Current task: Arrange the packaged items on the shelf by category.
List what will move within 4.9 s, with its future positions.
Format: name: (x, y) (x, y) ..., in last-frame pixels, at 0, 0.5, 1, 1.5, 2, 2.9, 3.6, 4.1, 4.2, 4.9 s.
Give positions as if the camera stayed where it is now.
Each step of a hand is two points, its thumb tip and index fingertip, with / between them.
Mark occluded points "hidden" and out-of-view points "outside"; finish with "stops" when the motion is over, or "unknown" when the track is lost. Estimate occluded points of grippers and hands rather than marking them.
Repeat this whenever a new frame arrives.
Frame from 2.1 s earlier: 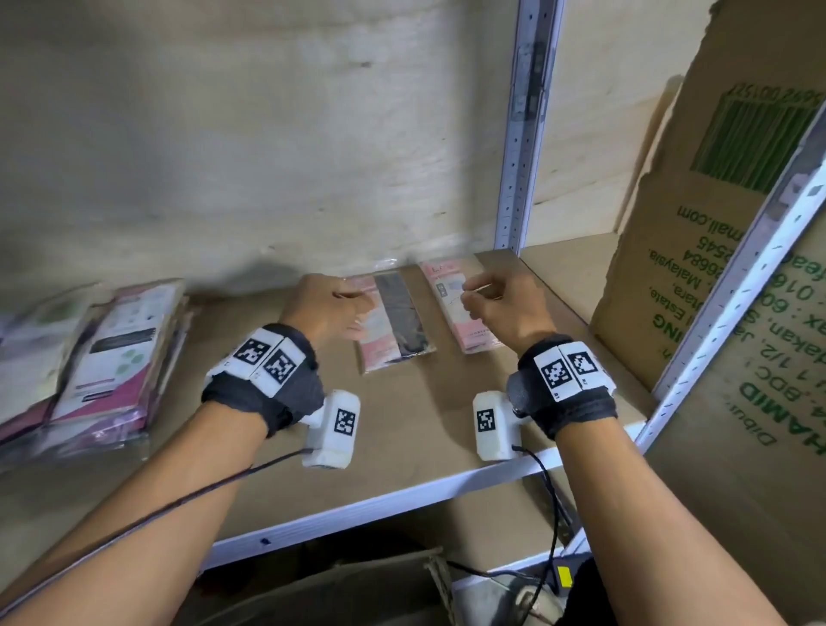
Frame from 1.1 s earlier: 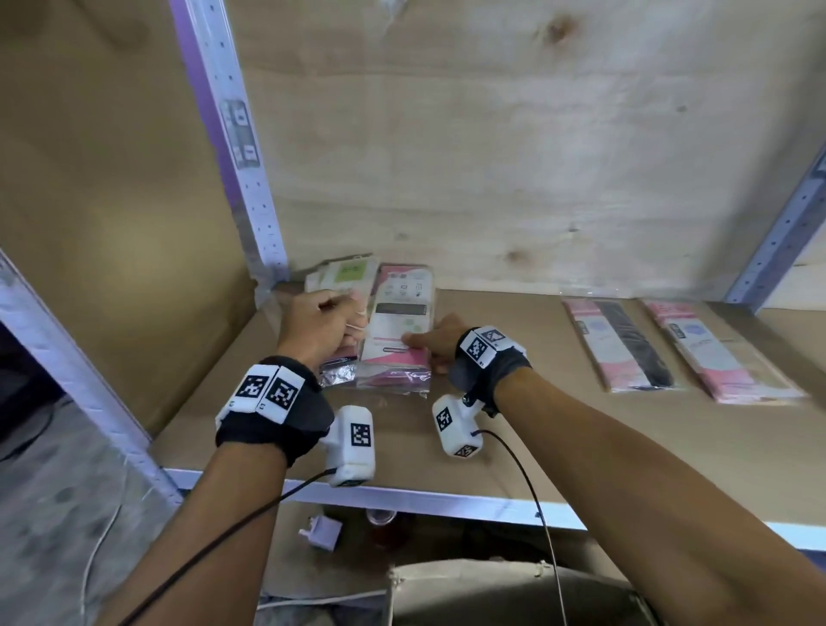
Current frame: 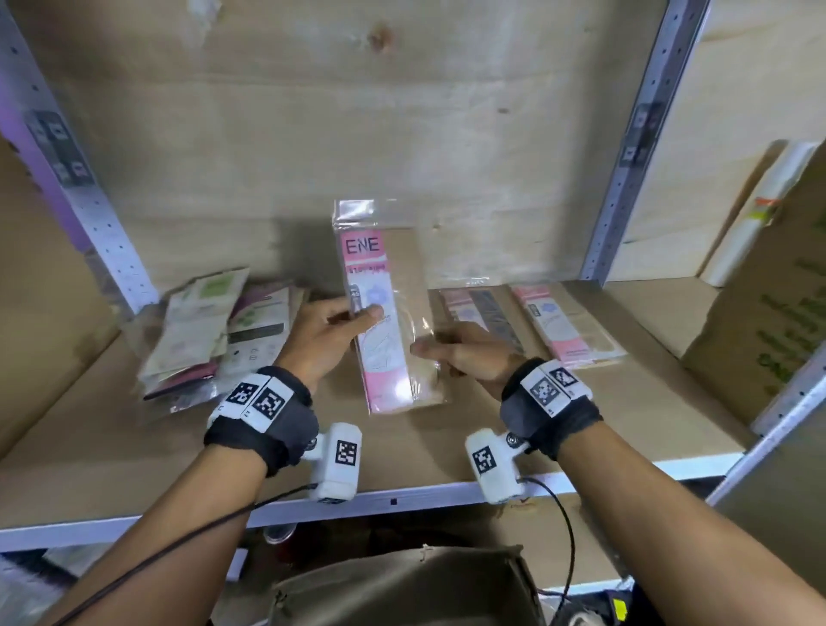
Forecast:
pink-label beige stocking packet: (388, 314) (405, 363) (416, 366) (420, 364) (419, 337) (419, 323) (432, 344) (517, 296) (535, 292) (568, 314)
left hand: (378, 311)/(382, 306) (345, 292)/(336, 294) (340, 294)/(346, 319) (329, 298)/(346, 317) (416, 328)/(416, 328) (400, 324)/(404, 322) (426, 341)/(426, 337) (533, 348)/(533, 336) (552, 345)/(546, 334) (572, 346)/(546, 333)
right hand: (412, 348)/(416, 354) (439, 355)/(433, 352) (472, 363)/(462, 351) (482, 364)/(468, 351) (478, 345)/(471, 339) (490, 354)/(492, 350) (490, 362)/(479, 367) (558, 335)/(550, 335) (575, 331)/(571, 332) (610, 342)/(610, 332)

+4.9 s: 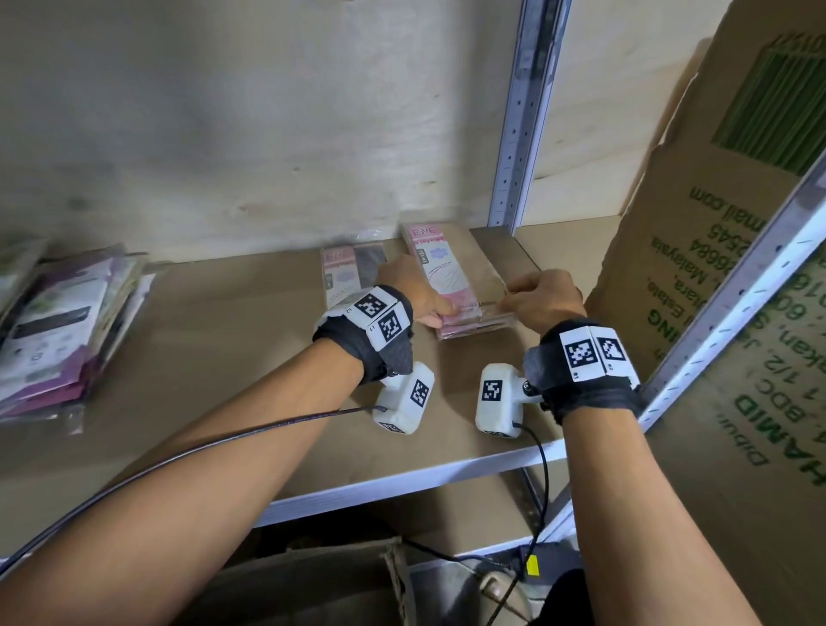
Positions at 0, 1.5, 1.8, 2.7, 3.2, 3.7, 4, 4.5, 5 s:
purple-label beige stocking packet: (52, 328) (52, 328) (39, 336) (29, 339) (116, 346) (144, 347) (192, 349) (217, 342) (213, 323)
left hand: (455, 310)/(431, 294) outside/(8, 285) outside outside/(31, 311) (65, 311)/(92, 310) outside/(36, 312) (66, 296)/(82, 311) (79, 264)/(77, 314) (35, 282)/(107, 299)
right hand: (501, 301)/(502, 289) (146, 320)/(147, 320) (16, 343)/(92, 331) (85, 405)/(80, 357) (181, 348)/(173, 345) (208, 345)/(202, 334) (257, 345)/(244, 330) (295, 336)/(288, 320) (278, 322)/(275, 308)

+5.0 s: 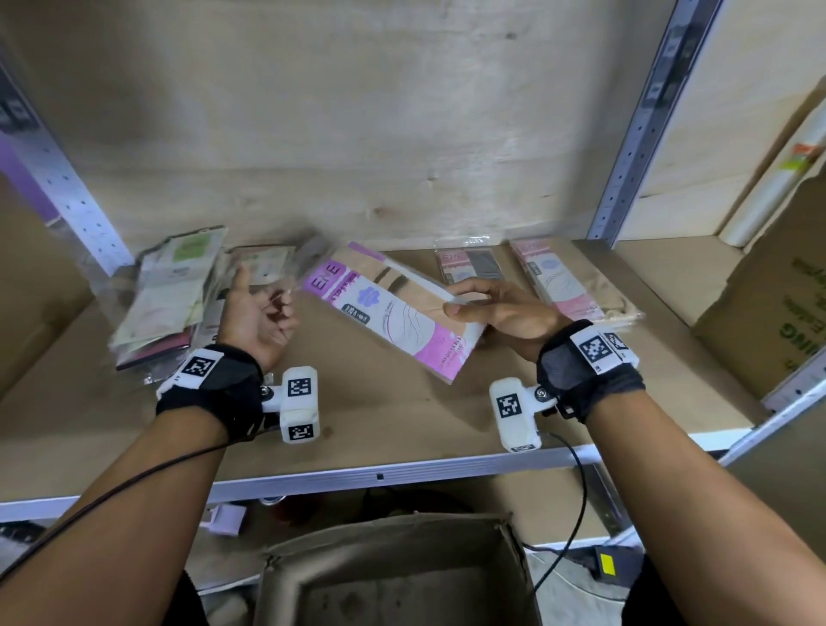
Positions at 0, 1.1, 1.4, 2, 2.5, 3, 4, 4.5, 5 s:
purple-label beige stocking packet: (391, 307) (387, 309) (392, 303) (399, 300) (399, 282) stops
pink-label beige stocking packet: (256, 278) (256, 278) (256, 278) (256, 278) (256, 278) (233, 310) (366, 267) (397, 346) (398, 352)
left hand: (244, 263)/(293, 281) (370, 329)/(353, 332) (374, 327)/(365, 326) (379, 324)/(368, 317) (222, 293)/(222, 287) (179, 306)/(177, 299) (352, 252)/(355, 250) (316, 253)/(312, 261) (309, 262)/(311, 298)
right hand: (443, 310)/(441, 299) (406, 323)/(419, 312) (406, 317)/(421, 304) (413, 309)/(427, 297) (316, 308)/(316, 310) (252, 319)/(295, 309) (406, 292)/(408, 293) (423, 332)/(422, 334) (447, 347)/(438, 340)

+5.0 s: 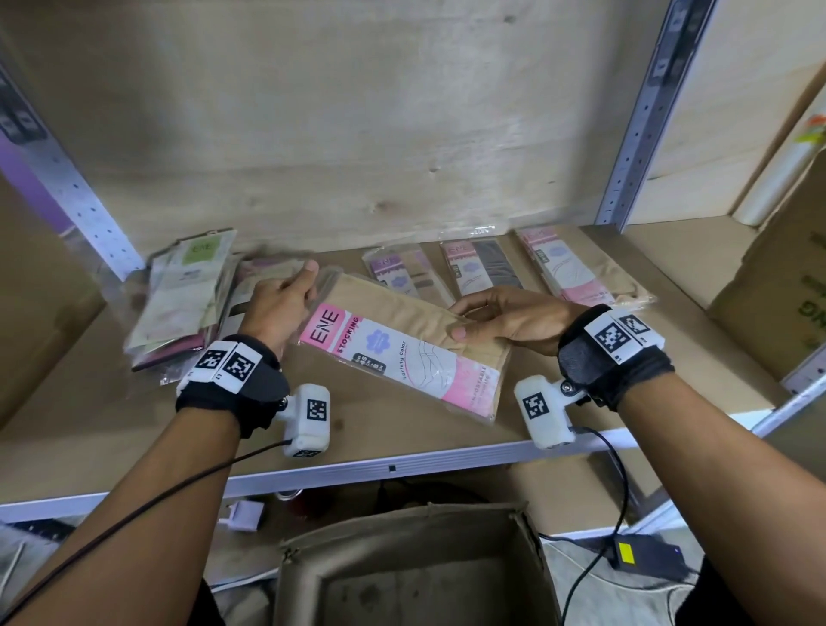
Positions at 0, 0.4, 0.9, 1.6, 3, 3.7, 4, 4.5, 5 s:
purple-label beige stocking packet: (408, 275) (408, 275) (408, 275) (408, 275) (408, 275) (408, 275) (415, 295) (408, 295) (408, 293)
pink-label beige stocking packet: (405, 343) (406, 332) (420, 281) (495, 253) (582, 262) stops
left hand: (314, 258)/(318, 294) (318, 261)/(322, 290) (371, 273)/(389, 303) (493, 287)/(482, 281) (582, 286)/(569, 277) (395, 289)/(393, 287) (394, 297)/(391, 292) (385, 291)/(367, 285) (384, 295)/(365, 287)
right hand: (455, 337)/(445, 331) (459, 327)/(448, 320) (470, 298)/(453, 280) (524, 293)/(530, 267) (631, 282)/(634, 271) (472, 269)/(468, 265) (426, 282)/(422, 277) (420, 285)/(418, 279) (431, 288)/(430, 284)

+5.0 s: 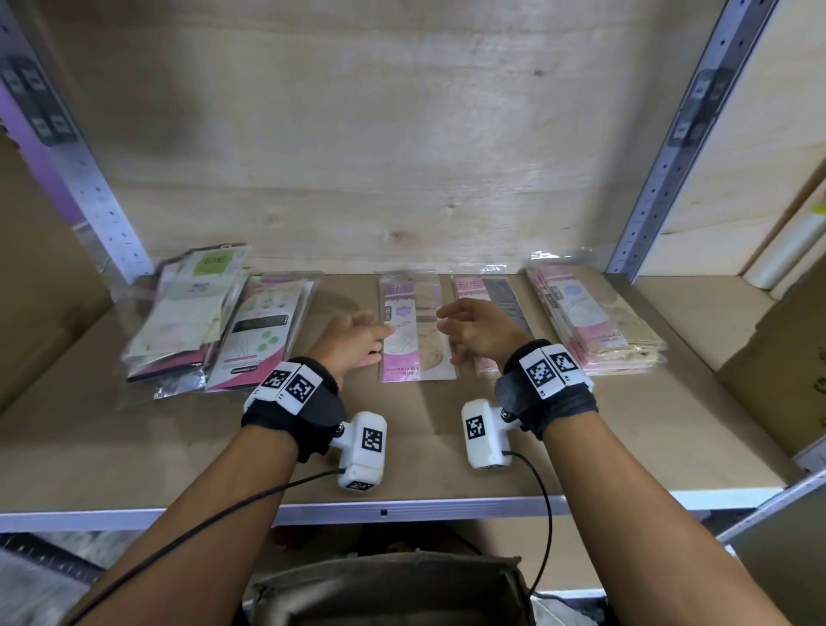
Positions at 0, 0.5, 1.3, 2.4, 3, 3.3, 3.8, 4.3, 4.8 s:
purple-label beige stocking packet: (416, 327) (411, 306) stops
pink-label black stocking packet: (259, 329) (259, 329) (257, 333) (365, 316) (423, 373) (447, 369) (453, 362) (452, 365) (472, 308)
left hand: (392, 326)/(373, 315) (382, 320)/(362, 308) (204, 289)/(207, 281) (340, 279)/(343, 287) (344, 279)/(349, 293) (367, 281)/(365, 316) (388, 327)/(389, 342) (387, 322)/(386, 331) (454, 312)/(453, 321)
right hand: (439, 324)/(439, 319) (441, 316)/(440, 310) (256, 338)/(297, 342) (407, 323)/(402, 323) (463, 367)/(453, 363) (488, 362)/(482, 356) (499, 362)/(492, 354) (500, 365)/(491, 358) (514, 322)/(504, 314)

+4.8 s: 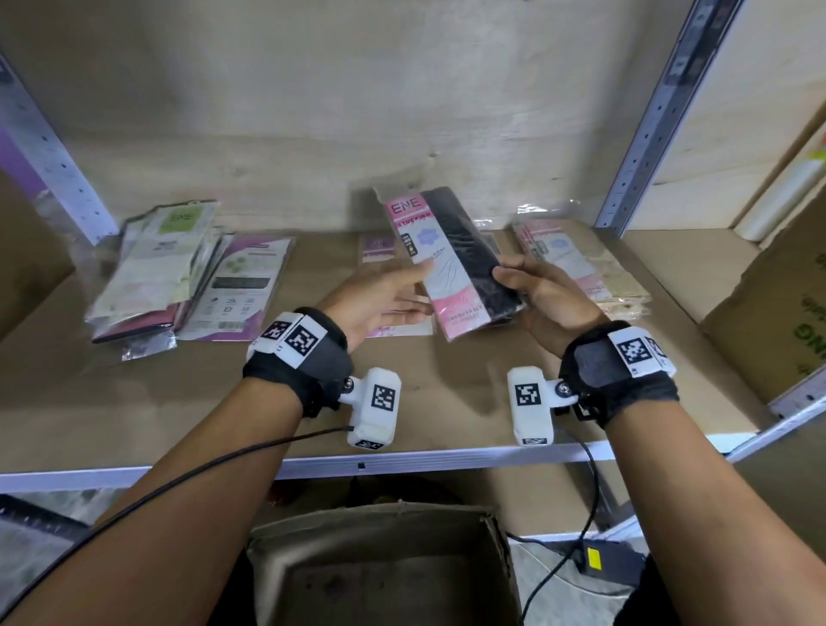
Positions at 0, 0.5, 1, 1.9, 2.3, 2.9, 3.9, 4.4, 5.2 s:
pink-label black stocking packet: (450, 261) (473, 262) (479, 271) (468, 260) stops
purple-label beige stocking packet: (237, 287) (237, 287) (237, 287) (237, 287) (215, 289) (229, 278) (360, 293) (394, 304) (386, 299)
left hand: (431, 264)/(432, 276) (460, 297)/(459, 284) (463, 295)/(453, 289) (263, 225)/(269, 242) (164, 247)/(161, 270) (167, 243)/(171, 257) (301, 253)/(309, 253) (309, 250)/(316, 258) (280, 214)/(287, 264)
right hand: (495, 275)/(484, 267) (508, 282)/(509, 262) (510, 301)/(509, 293) (382, 296)/(377, 294) (243, 280)/(261, 275) (274, 272)/(277, 272) (421, 299)/(415, 294) (455, 298)/(444, 295) (457, 287)/(439, 273)

